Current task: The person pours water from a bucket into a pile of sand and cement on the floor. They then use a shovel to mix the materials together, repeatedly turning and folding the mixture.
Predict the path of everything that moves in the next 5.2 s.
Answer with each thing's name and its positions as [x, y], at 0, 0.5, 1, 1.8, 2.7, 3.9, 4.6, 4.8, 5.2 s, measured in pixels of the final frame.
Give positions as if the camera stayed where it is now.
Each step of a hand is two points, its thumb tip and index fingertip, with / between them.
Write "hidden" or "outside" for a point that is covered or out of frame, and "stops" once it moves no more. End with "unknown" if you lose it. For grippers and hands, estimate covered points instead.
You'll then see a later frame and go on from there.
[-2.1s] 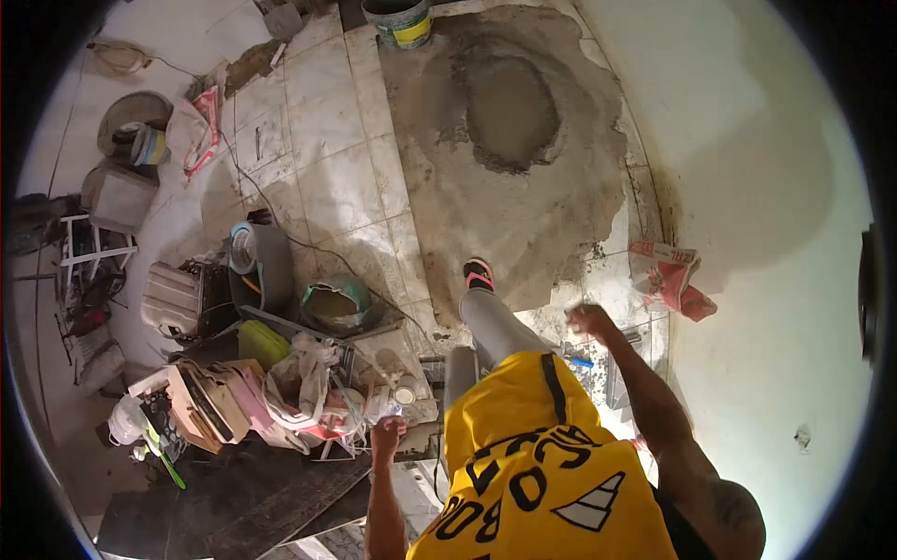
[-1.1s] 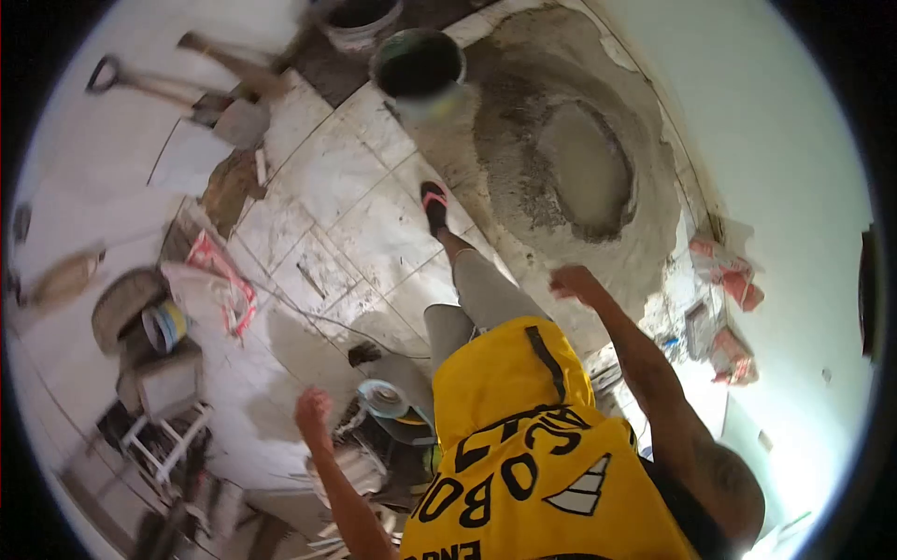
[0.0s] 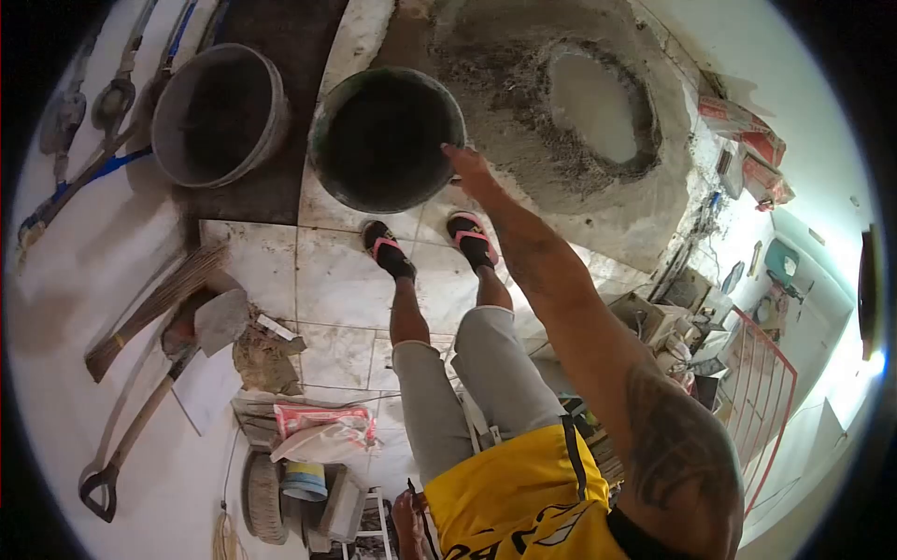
green bucket with yellow label: [388, 140] [377, 153] [557, 211] [671, 214] [681, 223] [705, 223] [703, 212] [709, 210] [701, 213]
left hand: [409, 492]/[417, 489] [383, 490]/[391, 485] [354, 482]/[362, 476] [454, 477]/[453, 474] [469, 477]/[468, 473] [462, 474]/[461, 470] [446, 472]/[445, 467] [456, 472]/[456, 468] [463, 474]/[459, 469]
right hand: [444, 147]/[446, 152] [439, 174]/[445, 184] [624, 254]/[620, 264] [705, 225]/[697, 225] [705, 237]/[714, 211] [740, 212]/[729, 216] [740, 221]/[734, 218] [752, 215]/[743, 223] [744, 216]/[736, 225]

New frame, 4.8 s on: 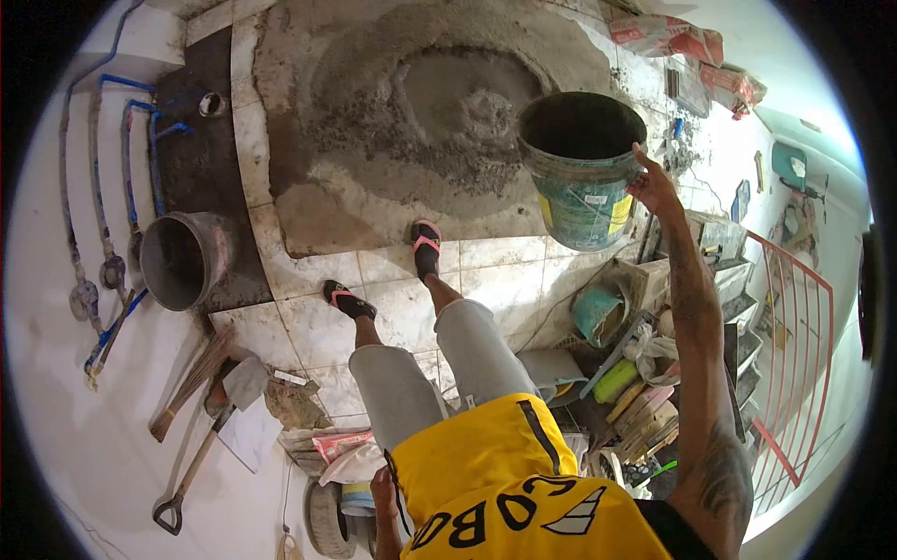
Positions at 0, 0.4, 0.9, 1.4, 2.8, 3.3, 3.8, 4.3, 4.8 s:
green bucket with yellow label: [582, 167] [573, 174] [582, 183] [569, 207] [409, 334] [527, 329] [578, 324] [573, 313] [585, 293]
left hand: [386, 469]/[392, 467] [389, 471]/[392, 468] [386, 468]/[392, 465] [390, 466]/[396, 463] [352, 482]/[356, 479] [376, 479]/[378, 476] [378, 476]/[381, 473] [380, 478]/[382, 477] [390, 476]/[391, 473]
right hand: [636, 147]/[633, 161] [626, 153]/[625, 168] [632, 169]/[625, 181] [615, 233]/[607, 243] [457, 391]/[446, 377] [548, 388]/[539, 377] [575, 371]/[568, 365] [582, 345]/[573, 343] [585, 325]/[579, 322]

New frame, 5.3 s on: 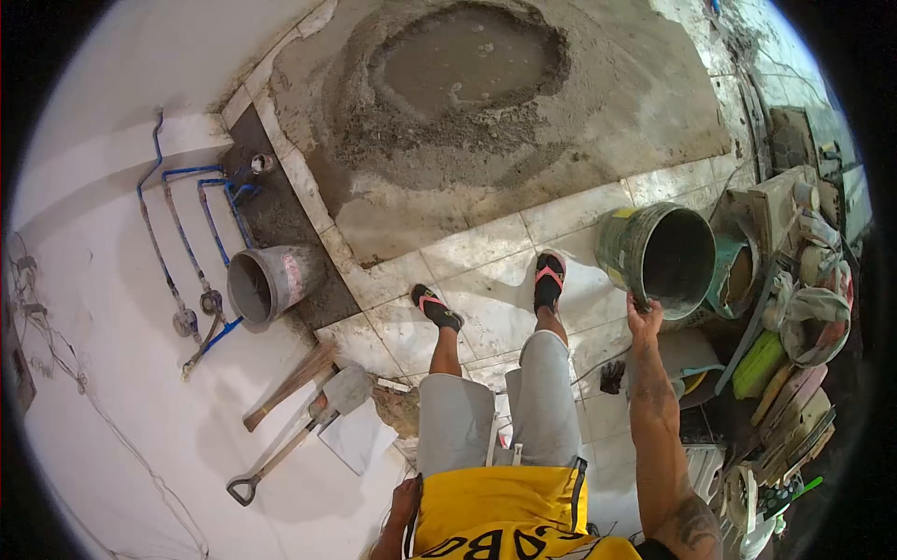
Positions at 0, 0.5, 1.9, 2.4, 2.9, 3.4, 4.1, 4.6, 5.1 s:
green bucket with yellow label: [655, 258] [661, 242] [492, 74] [468, 56] [504, 37] [649, 112] [744, 137] [718, 161] [529, 163]
left hand: [418, 479]/[422, 483] [427, 483]/[432, 484] [367, 427]/[377, 429] [369, 430]/[378, 431] [363, 412]/[374, 414] [384, 417]/[392, 420] [470, 425]/[478, 434] [492, 328]/[496, 332] [470, 336]/[475, 326]
right hand: [649, 296]/[643, 290] [684, 272]/[671, 270] [497, 29]/[525, 33] [466, 11]/[496, 16] [582, 26]/[591, 47] [695, 152]/[691, 159] [747, 185]/[737, 181] [746, 226]/[741, 223] [618, 214]/[607, 223]

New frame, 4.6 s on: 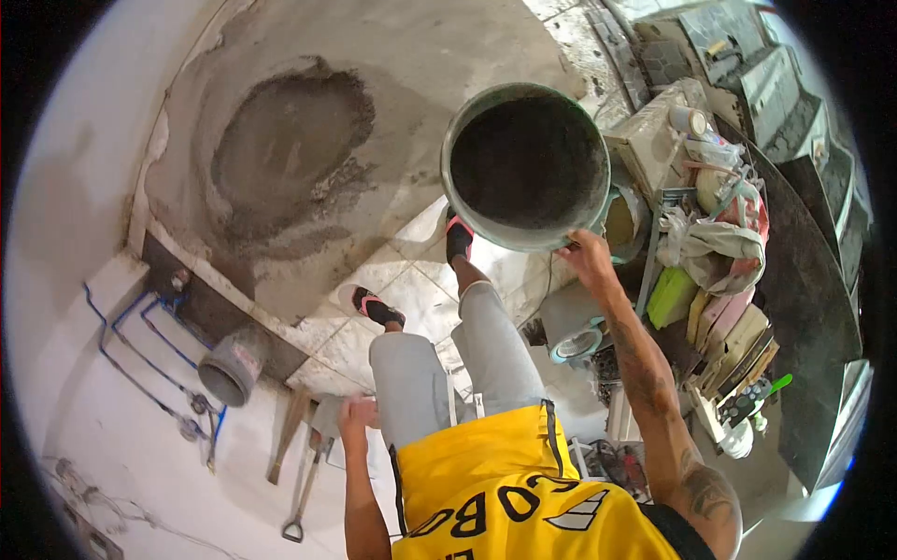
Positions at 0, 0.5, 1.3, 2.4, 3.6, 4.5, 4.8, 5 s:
green bucket with yellow label: [526, 168] [351, 262] [298, 365] [304, 379] stops
shovel with wooden shaft and black D-handle: [313, 469] [313, 469] [313, 469] [313, 469] [319, 476] [349, 454] [395, 440] [370, 406]
left hand: [357, 402]/[364, 398] [346, 411]/[349, 401] [402, 455]/[407, 450] [387, 467]/[388, 461] [308, 508]/[308, 501] [345, 494]/[338, 490] [376, 498]/[372, 489] [359, 477]/[359, 469]
right hand: [563, 238]/[561, 232] [395, 316]/[397, 315] [297, 380]/[301, 373] [348, 355]/[353, 352] [365, 466]/[363, 460] outside outside outside/[379, 546]

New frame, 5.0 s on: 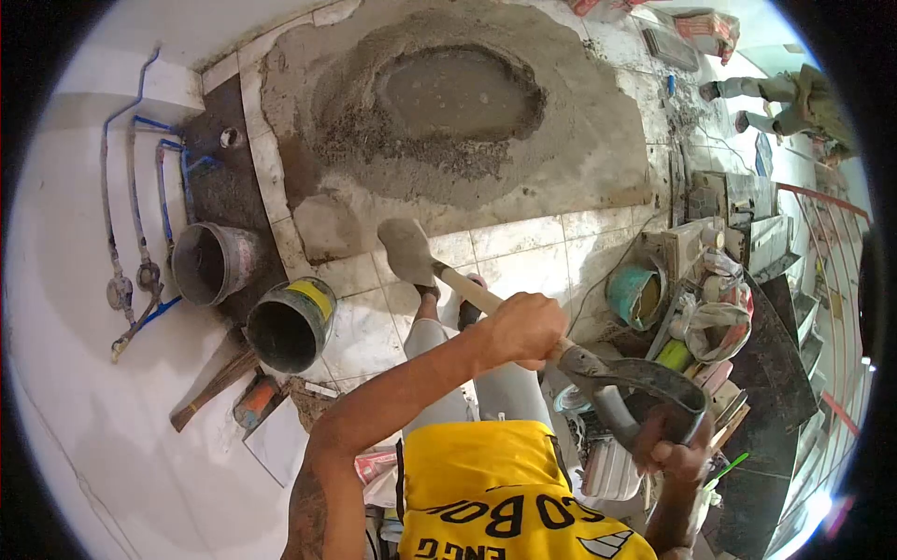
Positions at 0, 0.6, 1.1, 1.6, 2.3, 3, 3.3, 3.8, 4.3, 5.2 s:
shovel with wooden shaft and black D-handle: [507, 311] [476, 277] [484, 275] [487, 236] [488, 219] [451, 229] [443, 268] [470, 215] [496, 213] [507, 255]
left hand: [535, 353]/[546, 337] [414, 218]/[424, 227] [458, 237]/[458, 241] [471, 198]/[468, 204] [493, 182]/[489, 188] [444, 195]/[440, 200] [429, 233]/[428, 237] [458, 185]/[456, 191] [505, 180]/[495, 186] [506, 223]/[504, 226]
right hand: [660, 451]/[654, 377] [635, 306]/[610, 280] [637, 254]/[628, 266] [625, 234]/[617, 246] [642, 250]/[634, 262] [606, 264]/[602, 284] [587, 262]/[585, 279] [607, 231]/[602, 245] [643, 252]/[638, 265] [650, 220]/[654, 232]

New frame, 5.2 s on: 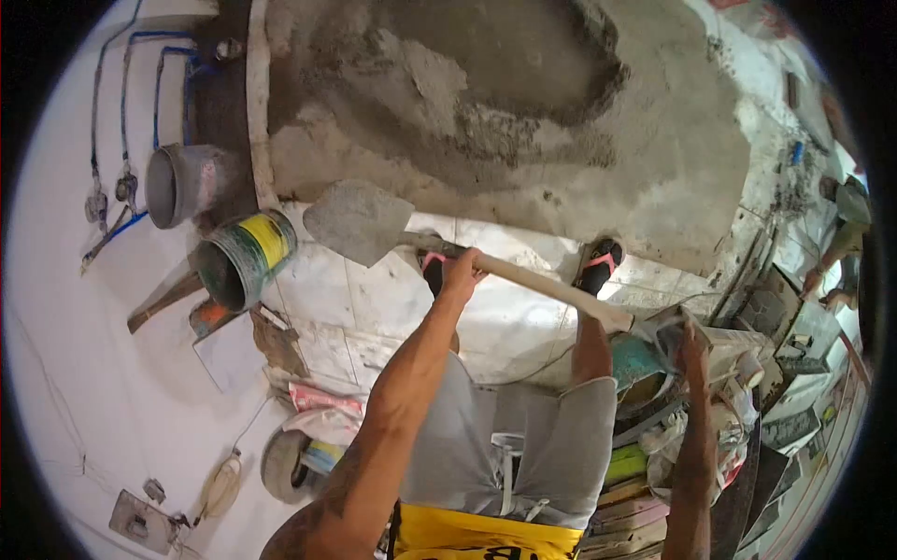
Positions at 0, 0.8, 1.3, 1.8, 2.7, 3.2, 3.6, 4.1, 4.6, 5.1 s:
shovel with wooden shaft and black D-handle: [493, 266] [588, 202] [612, 196] [560, 239] [540, 194] [571, 189] [606, 210] [569, 276] [460, 364] [446, 389]
left hand: [477, 244]/[478, 245] [571, 181]/[567, 183] [626, 177]/[617, 181] [554, 213]/[536, 213] [517, 170]/[511, 174] [570, 171]/[558, 170] [615, 188]/[603, 189] [579, 256]/[574, 256] [479, 340]/[473, 340] [462, 371]/[456, 368]
right hand: [688, 324]/[685, 338] [757, 265]/[749, 286] [770, 291]/[767, 301] [729, 329]/[725, 334] [717, 270]/[707, 285] [735, 303]/[727, 323] [722, 356]/[723, 363] [680, 454]/[671, 461] [468, 544]/[467, 543] [415, 532]/[411, 532]

